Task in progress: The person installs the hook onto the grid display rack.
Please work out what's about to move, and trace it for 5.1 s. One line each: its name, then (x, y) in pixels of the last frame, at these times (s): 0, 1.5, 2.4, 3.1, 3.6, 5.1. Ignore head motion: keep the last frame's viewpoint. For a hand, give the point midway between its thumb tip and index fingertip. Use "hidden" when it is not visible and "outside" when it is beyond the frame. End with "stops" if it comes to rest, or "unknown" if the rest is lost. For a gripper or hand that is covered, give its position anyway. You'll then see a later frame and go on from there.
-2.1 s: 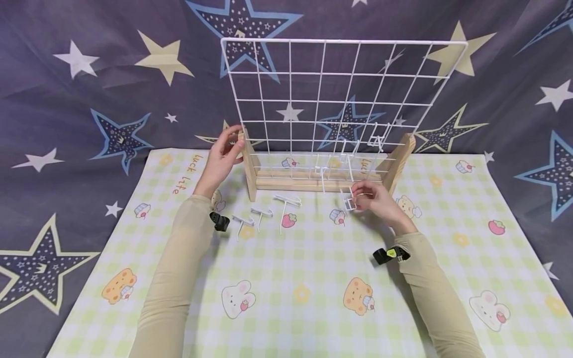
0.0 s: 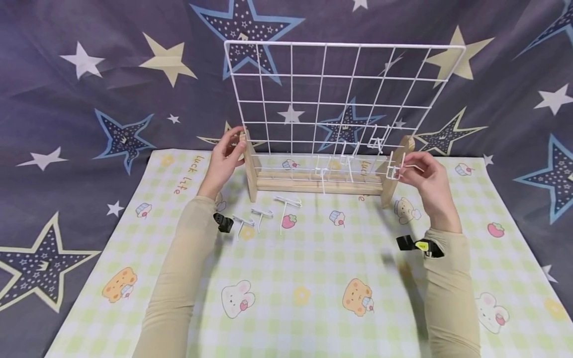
white wire hook: (394, 170) (420, 120) (430, 94) (426, 102) stops
left hand: (238, 135) (238, 134) (237, 135) (237, 135) (237, 136) (227, 168)
right hand: (393, 165) (421, 116) (430, 89) (425, 102) (418, 125) (399, 140)

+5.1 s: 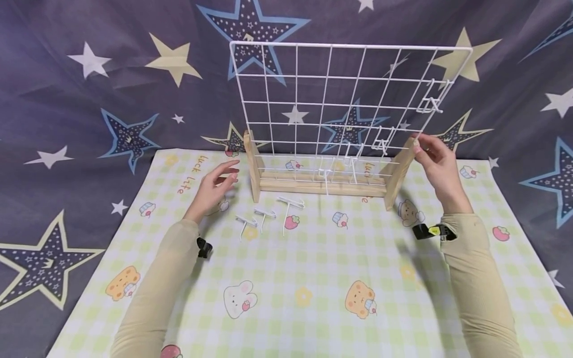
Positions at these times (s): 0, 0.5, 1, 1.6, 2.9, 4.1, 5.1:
long white wire hook: (289, 205) (289, 205) (289, 205) (289, 205) (289, 205) (289, 212) (288, 193)
left hand: (231, 168) (237, 179) (246, 184) (264, 189) (283, 200) (282, 206) (283, 186)

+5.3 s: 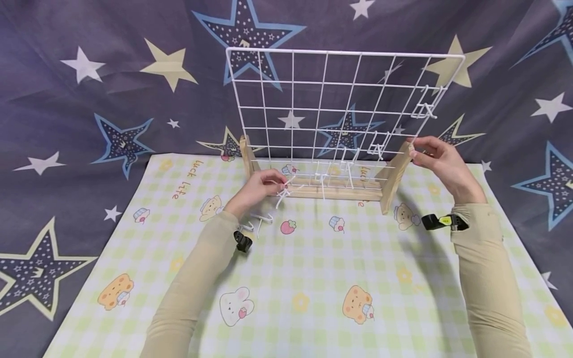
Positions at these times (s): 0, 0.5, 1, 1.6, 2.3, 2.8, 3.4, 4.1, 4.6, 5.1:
long white wire hook: (285, 192) (286, 177) (290, 171) (294, 167) (300, 165) stops
left hand: (279, 184) (276, 169) (279, 164) (282, 161) (288, 158) (287, 158) (284, 165) (276, 176) (268, 184) (263, 192)

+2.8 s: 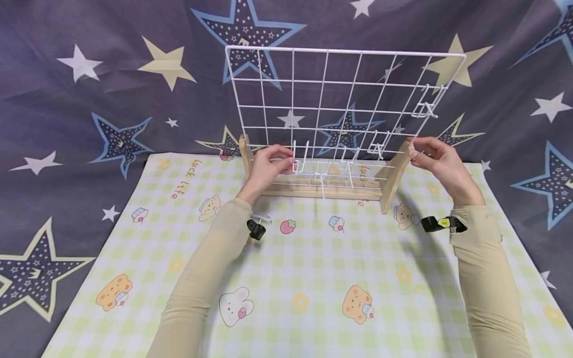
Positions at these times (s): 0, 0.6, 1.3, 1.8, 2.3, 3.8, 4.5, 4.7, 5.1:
left hand: (286, 158) (284, 164) (275, 175) (267, 184) (263, 192) (254, 214) (252, 211) stops

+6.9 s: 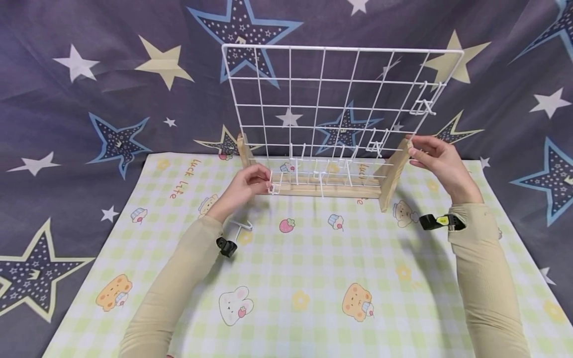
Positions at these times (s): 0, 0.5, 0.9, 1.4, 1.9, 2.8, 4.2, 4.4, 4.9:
short white wire hook: (275, 186) (276, 174) (273, 159) (274, 142) (274, 140) (271, 138) (281, 144) (280, 143) (273, 143)
left hand: (263, 182) (264, 169) (261, 155) (261, 137) (262, 134) (257, 132) (266, 141) (266, 141) (261, 142)

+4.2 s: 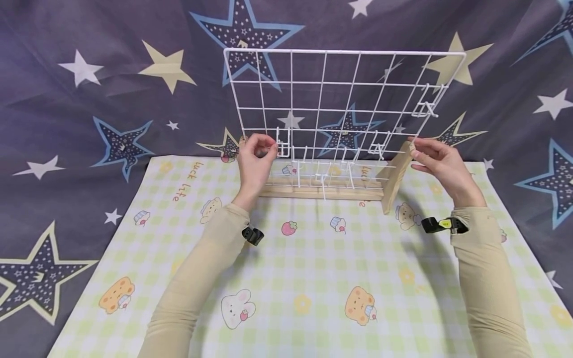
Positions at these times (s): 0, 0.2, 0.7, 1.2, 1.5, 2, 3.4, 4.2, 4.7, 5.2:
white wire hook: (245, 230) (245, 230) (245, 230) (245, 230) (245, 230) (245, 230) (243, 228) (241, 225) (238, 218) (238, 212)
left hand: (267, 144) (268, 144) (263, 145) (260, 155) (260, 158) (251, 183) (237, 221) (236, 219) (231, 212) (230, 205)

